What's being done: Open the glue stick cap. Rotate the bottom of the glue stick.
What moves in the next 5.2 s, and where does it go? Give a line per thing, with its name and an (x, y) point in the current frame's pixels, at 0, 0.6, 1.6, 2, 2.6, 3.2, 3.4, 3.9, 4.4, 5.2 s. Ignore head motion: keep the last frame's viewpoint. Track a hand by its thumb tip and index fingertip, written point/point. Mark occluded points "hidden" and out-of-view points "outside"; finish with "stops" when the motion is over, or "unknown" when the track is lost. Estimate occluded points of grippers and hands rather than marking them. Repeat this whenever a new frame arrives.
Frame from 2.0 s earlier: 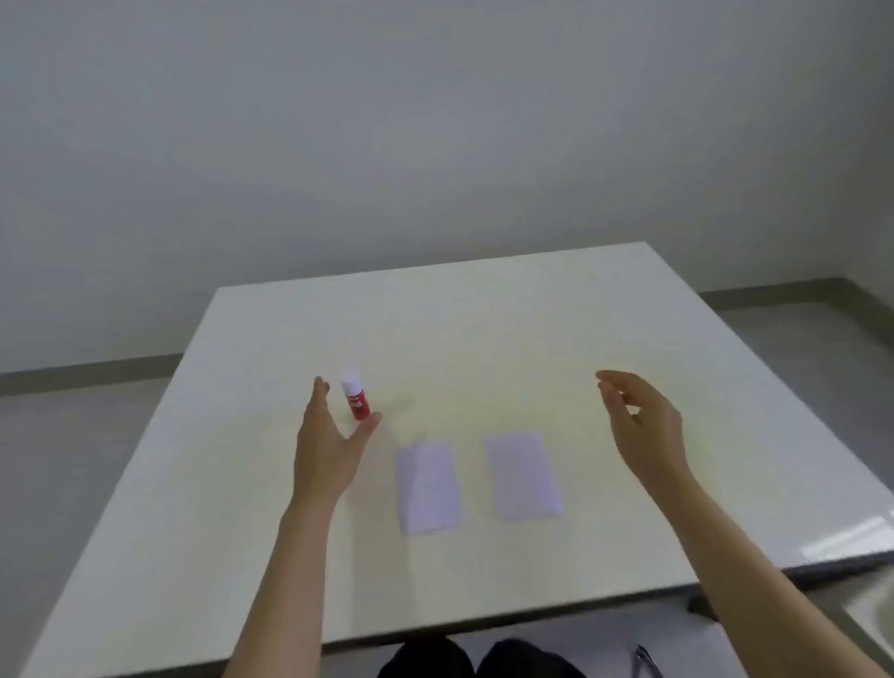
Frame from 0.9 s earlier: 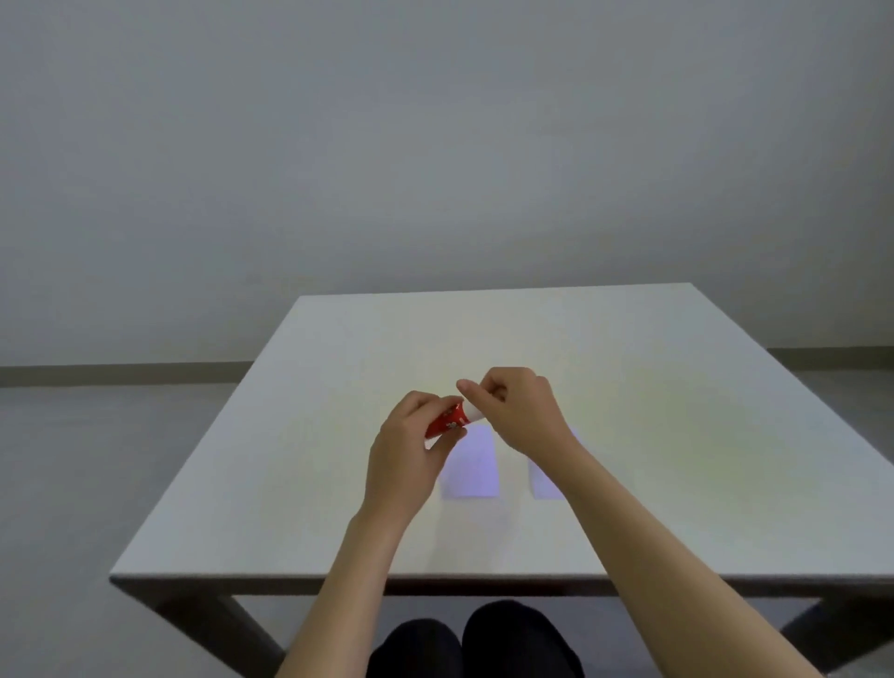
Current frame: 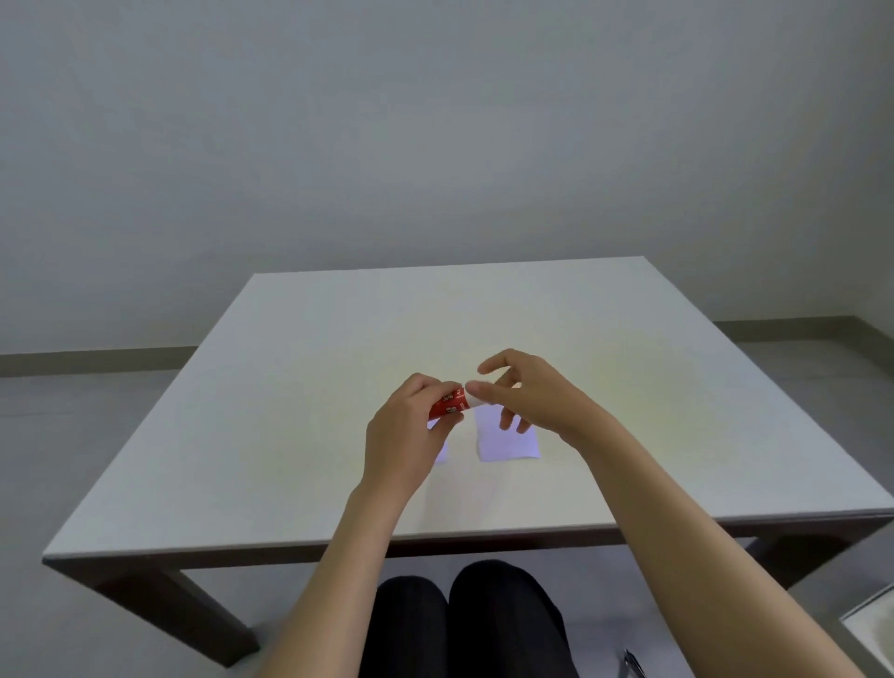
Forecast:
red and white glue stick: (448, 404) (396, 397) (427, 355) (431, 357) (437, 357) (433, 355) (436, 358) (428, 359) (434, 366) (431, 369)
small white glue stick cap: (478, 396) (552, 346) (549, 369) stops
left hand: (457, 410)/(459, 386) (402, 393)/(398, 387) (423, 357)/(418, 339) (426, 358)/(422, 338) (434, 352)/(430, 325) (428, 352)/(423, 329) (432, 355)/(426, 330) (425, 355)/(420, 336) (428, 359)/(426, 342) (428, 362)/(425, 348)
right hand: (468, 378)/(480, 386) (546, 350)/(550, 340) (460, 338)/(440, 389) (456, 375)/(448, 373) (463, 371)/(451, 387) (456, 369)/(444, 380) (459, 368)/(448, 393) (461, 361)/(442, 395) (454, 378)/(451, 411) (458, 376)/(439, 396)

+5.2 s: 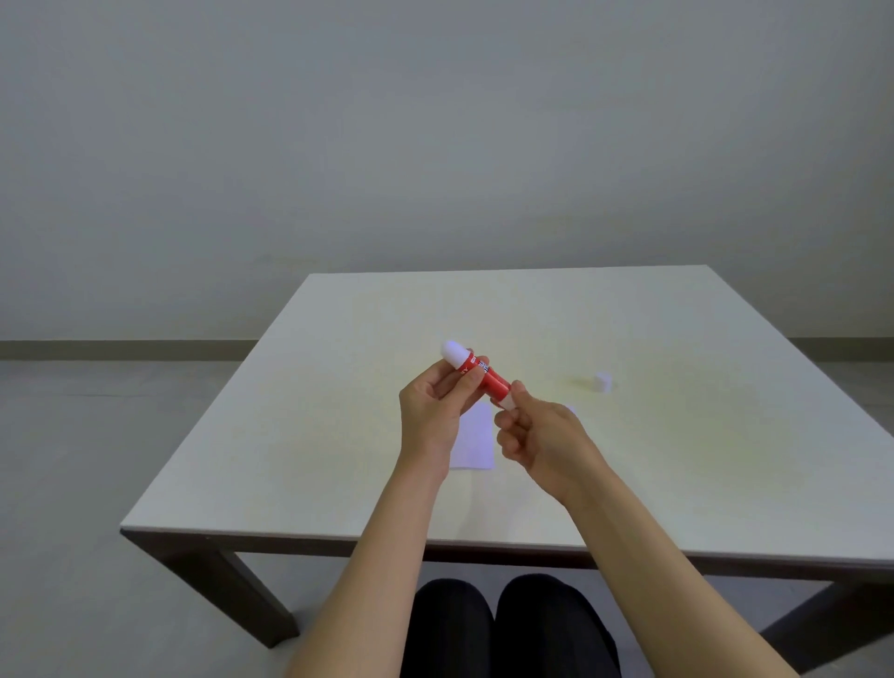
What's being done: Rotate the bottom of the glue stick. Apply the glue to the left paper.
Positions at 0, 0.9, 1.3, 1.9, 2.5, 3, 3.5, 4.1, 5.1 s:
red and white glue stick: (482, 375) (485, 388) (459, 419) (470, 417) (493, 402) (497, 430) (469, 421) (500, 414) (502, 400)
left hand: (480, 368)/(478, 354) (451, 453)/(448, 397) (450, 457)/(454, 400) (451, 461)/(449, 398) (450, 466)/(449, 399) (451, 465)/(448, 398) (451, 464)/(448, 398) (451, 464)/(448, 399) (474, 398)/(469, 378)
right hand: (509, 384)/(489, 403) (478, 392)/(482, 390) (448, 423)/(452, 424) (465, 419)/(468, 417) (488, 405)/(491, 403) (496, 430)/(494, 427) (468, 419)/(468, 416) (499, 409)/(498, 410) (507, 400)/(497, 400)

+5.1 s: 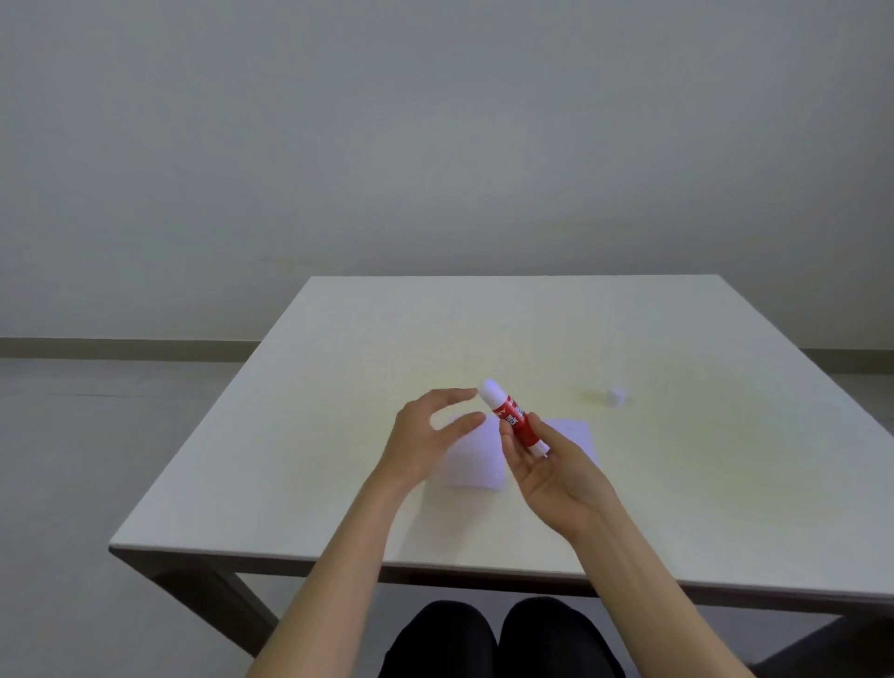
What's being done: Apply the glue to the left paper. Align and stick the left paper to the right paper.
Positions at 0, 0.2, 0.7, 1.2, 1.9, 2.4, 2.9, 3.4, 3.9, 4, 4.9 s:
red and white glue stick: (514, 418) (493, 418) (423, 370) (420, 376) stops
pale lavender paper slip: (475, 454) (475, 454) (475, 454) (469, 442) (528, 363) (554, 396) (571, 436) (580, 443) (577, 447) (577, 448) (572, 453)
left hand: (483, 414)/(479, 393) (496, 417)/(497, 411) (423, 365)/(423, 380) (421, 373)/(418, 379) (467, 380)/(473, 397) (525, 411)/(530, 413) (531, 430)/(534, 435) (538, 441)/(537, 444) (536, 442)/(533, 444) (535, 443)/(533, 444) (550, 448)/(549, 406)
right hand: (519, 417)/(508, 417) (504, 417)/(488, 418) (470, 504)/(470, 471) (487, 503)/(488, 498) (562, 399)/(563, 399) (581, 433)/(581, 429) (591, 440)/(591, 447) (600, 454)/(601, 463) (600, 456)/(599, 466) (599, 458)/(600, 466) (603, 460)/(609, 461)

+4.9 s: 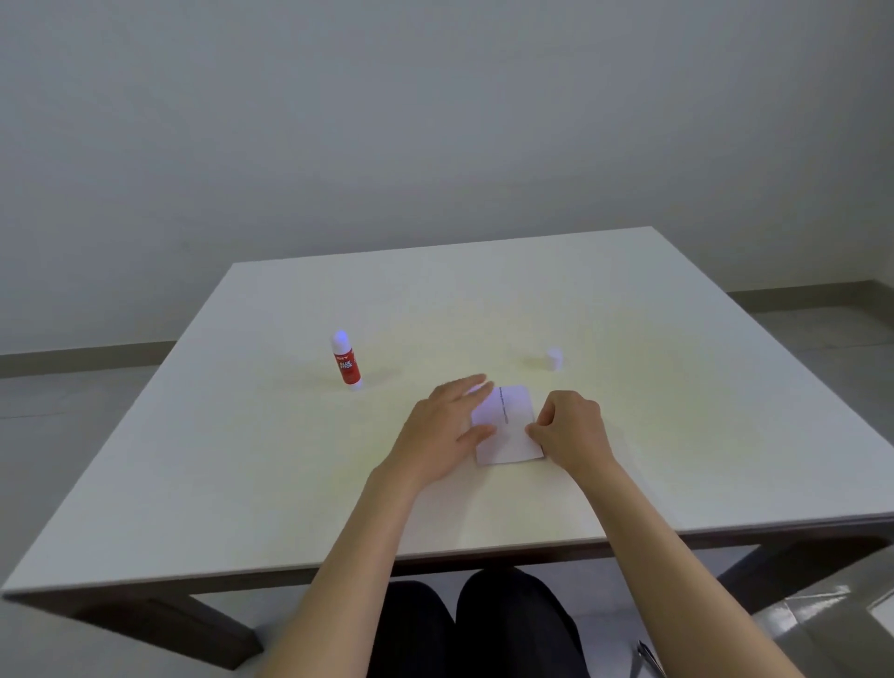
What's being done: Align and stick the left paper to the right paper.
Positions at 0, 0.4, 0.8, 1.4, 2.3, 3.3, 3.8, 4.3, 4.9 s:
pale lavender paper slip: (506, 425) (501, 425) (435, 438) (423, 443) stops
left hand: (489, 421)/(487, 378) (492, 441)/(487, 389) (433, 458)/(432, 399) (436, 464)/(428, 392) (436, 467)/(429, 392) stops
right hand: (543, 426)/(548, 427) (536, 426)/(544, 429) (471, 426)/(476, 424) (425, 448)/(453, 391) (427, 430)/(450, 380) (423, 517)/(429, 436) (409, 485)/(418, 414) (442, 468)/(453, 405) (444, 458)/(452, 396)

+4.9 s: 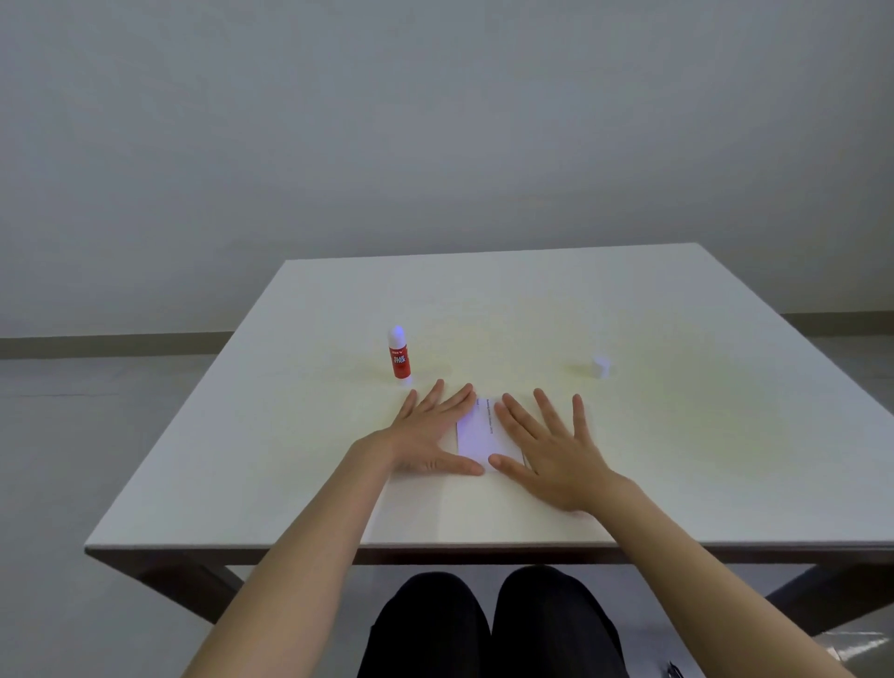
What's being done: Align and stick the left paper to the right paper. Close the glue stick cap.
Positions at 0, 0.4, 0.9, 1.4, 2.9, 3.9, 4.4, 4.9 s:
red and white glue stick: (400, 356) (400, 356) (400, 356) (458, 374) (485, 356) (439, 374) (448, 385) (461, 393)
small white glue stick cap: (601, 366) (601, 366) (601, 366) (601, 366) (601, 366) (597, 374) (497, 368) (491, 382)
left hand: (483, 469)/(472, 388) (479, 440)/(466, 370) (407, 350)/(383, 341) (462, 364)/(469, 354) (501, 343)/(492, 342) (450, 373)/(443, 338) (456, 392)/(456, 360) (471, 396)/(471, 368)
right hand: (494, 454)/(500, 396) (501, 450)/(500, 393) (522, 416)/(532, 395) (528, 419)/(523, 389) (495, 378)/(468, 395) (601, 381)/(599, 358) (506, 378)/(503, 359) (502, 380)/(497, 371)

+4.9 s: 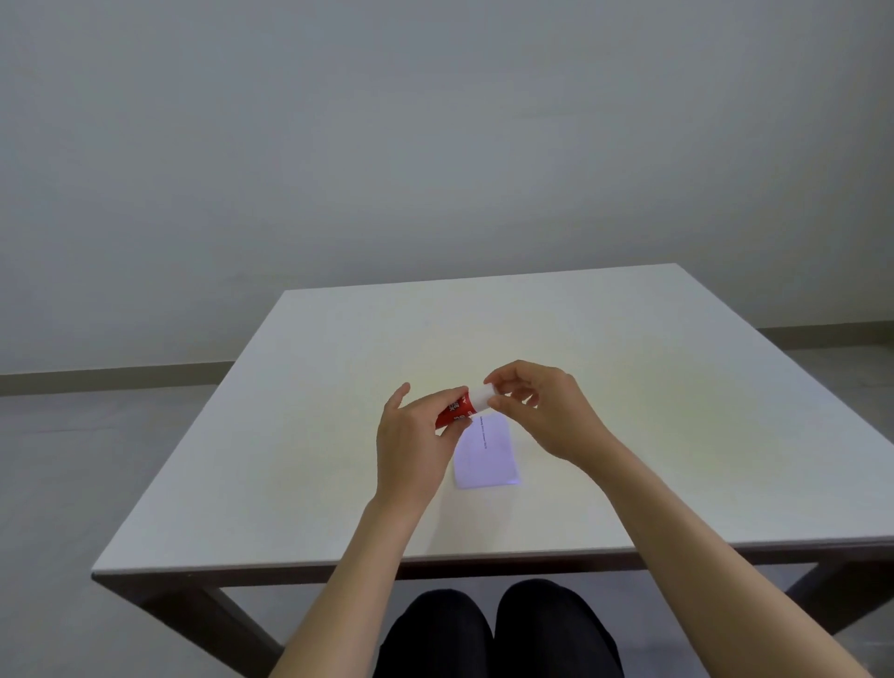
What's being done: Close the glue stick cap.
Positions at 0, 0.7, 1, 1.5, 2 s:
red and white glue stick: (454, 410) (453, 420) (453, 424) (422, 380) (411, 382)
small white glue stick cap: (482, 397) (480, 403) (480, 402) (418, 356) (408, 362)
left hand: (464, 412)/(463, 386) (471, 420)/(453, 414) (467, 420)/(453, 420) (444, 379)/(405, 378) (429, 381)/(398, 379)
right hand: (492, 396)/(487, 387) (470, 407)/(475, 388) (457, 401)/(489, 405) (484, 435)/(502, 443) (504, 447)/(520, 454)

